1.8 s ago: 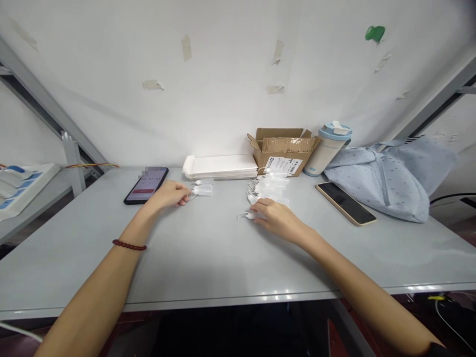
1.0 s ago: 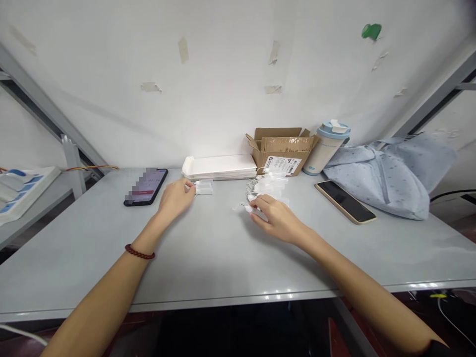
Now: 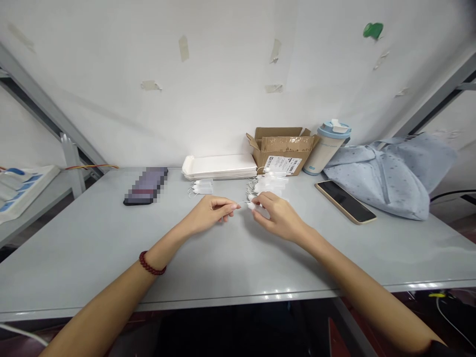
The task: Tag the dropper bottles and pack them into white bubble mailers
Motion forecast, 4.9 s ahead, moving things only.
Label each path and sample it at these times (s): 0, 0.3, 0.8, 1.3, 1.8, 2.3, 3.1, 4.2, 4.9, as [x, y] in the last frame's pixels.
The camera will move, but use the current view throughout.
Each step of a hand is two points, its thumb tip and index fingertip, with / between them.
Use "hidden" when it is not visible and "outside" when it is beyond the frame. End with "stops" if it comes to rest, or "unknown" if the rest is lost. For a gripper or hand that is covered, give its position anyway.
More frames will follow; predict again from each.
small clear dropper bottle with white cap: [259, 209] [259, 209] [258, 213] [258, 213] [255, 214] [254, 216] [253, 217] [209, 198] [202, 196]
left hand: [238, 206]/[238, 214] [238, 203]/[236, 207] [241, 204]/[239, 215] [242, 204]/[238, 216] [241, 206]/[238, 218] [243, 209]/[239, 220] [242, 213]/[238, 219] [198, 198]/[194, 205] [193, 196]/[187, 201]
right hand: [255, 212]/[252, 208] [255, 213]/[253, 211] [253, 215]/[252, 215] [254, 216]/[250, 216] [251, 218]/[249, 218] [250, 220]/[247, 221] [250, 221]/[246, 220] [254, 212]/[247, 206] [257, 213]/[250, 206]

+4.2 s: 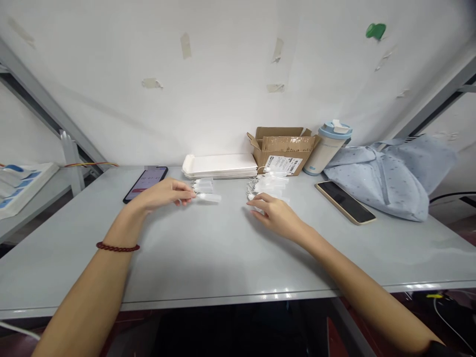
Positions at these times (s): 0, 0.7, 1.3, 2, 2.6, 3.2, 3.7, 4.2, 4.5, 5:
small clear dropper bottle with white cap: [209, 197] [202, 195] [199, 205] stops
small clear dropper bottle with white cap: hidden hidden [256, 203] [249, 199] [247, 199] [247, 202] stops
right hand: [254, 211]/[247, 205] [256, 212]/[250, 205] [255, 215]/[249, 210] [252, 207]/[253, 207] [252, 206]/[254, 207] stops

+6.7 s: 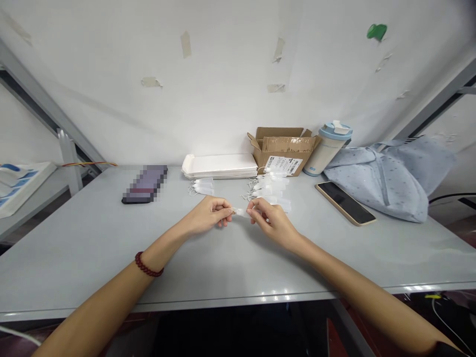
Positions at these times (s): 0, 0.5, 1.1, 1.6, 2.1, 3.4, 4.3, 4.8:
small clear dropper bottle with white cap: hidden hidden hidden [198, 209] [198, 209] [204, 200] hidden hidden
small clear dropper bottle with white cap: [245, 212] [246, 204] [246, 206] [214, 181] [203, 196] stops
small clear dropper bottle with white cap: hidden hidden hidden [263, 202] hidden [263, 206] [250, 205] [248, 206]
left hand: [238, 211]/[233, 218] [234, 204]/[233, 203] [237, 205]/[233, 212] [204, 183]/[201, 190] [192, 191]/[188, 195] [200, 204]/[194, 201] [230, 201]/[229, 206] [233, 207]/[232, 216]
right hand: [249, 211]/[249, 214] [251, 206]/[253, 205] [250, 208]/[252, 206] [255, 206]/[249, 198] [255, 210]/[245, 203] [264, 212]/[265, 210] [252, 209]/[247, 203] [252, 210]/[245, 204]

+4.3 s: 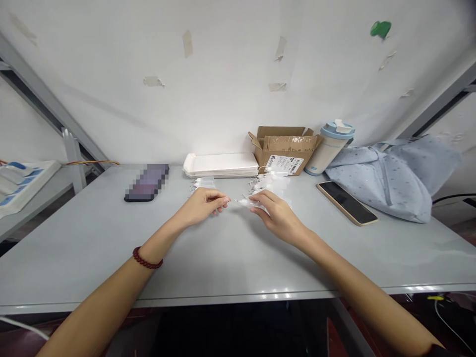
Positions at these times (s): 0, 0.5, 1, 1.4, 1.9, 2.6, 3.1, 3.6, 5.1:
small clear dropper bottle with white cap: [251, 203] [249, 204] [248, 204] [249, 206] [248, 212] [247, 213] [249, 204] [249, 211] [203, 177]
left hand: [231, 200]/[230, 205] [234, 206]/[233, 214] [235, 206]/[234, 215] [234, 207]/[234, 215] [235, 213]/[235, 220] [235, 216]/[236, 225] [236, 208]/[237, 209] [235, 212]/[235, 217] [192, 177]/[191, 181]
right hand: [253, 208]/[248, 202] [253, 208]/[246, 203] [252, 208]/[245, 203] [252, 209]/[245, 205] [252, 215]/[242, 212] [252, 217]/[241, 215] [253, 208]/[245, 204] [252, 214]/[244, 211] [260, 199]/[255, 193]

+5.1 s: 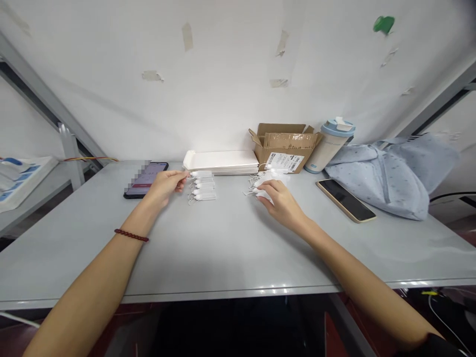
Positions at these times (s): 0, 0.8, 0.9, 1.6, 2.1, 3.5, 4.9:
small clear dropper bottle with white cap: [266, 194] [266, 194] [266, 194] [266, 194] [265, 197] [256, 198] [251, 211]
left hand: [192, 174]/[190, 179] [187, 176]/[190, 173] [190, 177]/[193, 174] [201, 180]/[204, 178] [203, 180]/[206, 180] [235, 201]/[236, 206] [236, 213]/[239, 222]
right hand: [260, 196]/[255, 190] [266, 194]/[261, 187] [266, 194]/[261, 189] [265, 197]/[259, 189] [264, 202]/[261, 195] [256, 196]/[251, 195] [249, 207]/[243, 213]

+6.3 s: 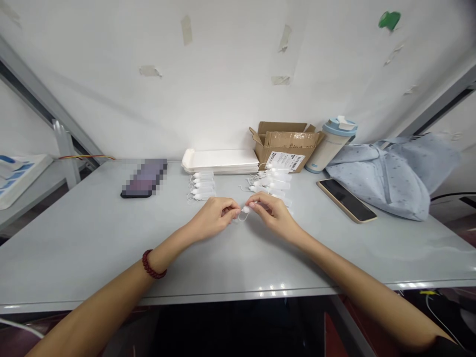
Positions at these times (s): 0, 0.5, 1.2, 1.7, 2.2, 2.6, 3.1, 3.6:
small clear dropper bottle with white cap: [251, 208] [253, 205] [205, 176] stops
left hand: [239, 210]/[240, 218] [242, 208]/[241, 215] [195, 177]/[192, 184] [191, 177]/[190, 179] [196, 175]/[196, 177] [201, 176]/[200, 178] [231, 195]/[232, 198] [236, 195]/[234, 202]
right hand: [251, 203]/[246, 209] [252, 201]/[248, 206] [259, 192]/[258, 189] [264, 193]/[261, 187] [256, 199]/[253, 195] [257, 198]/[252, 196] [261, 190]/[256, 187] [257, 193]/[254, 189]

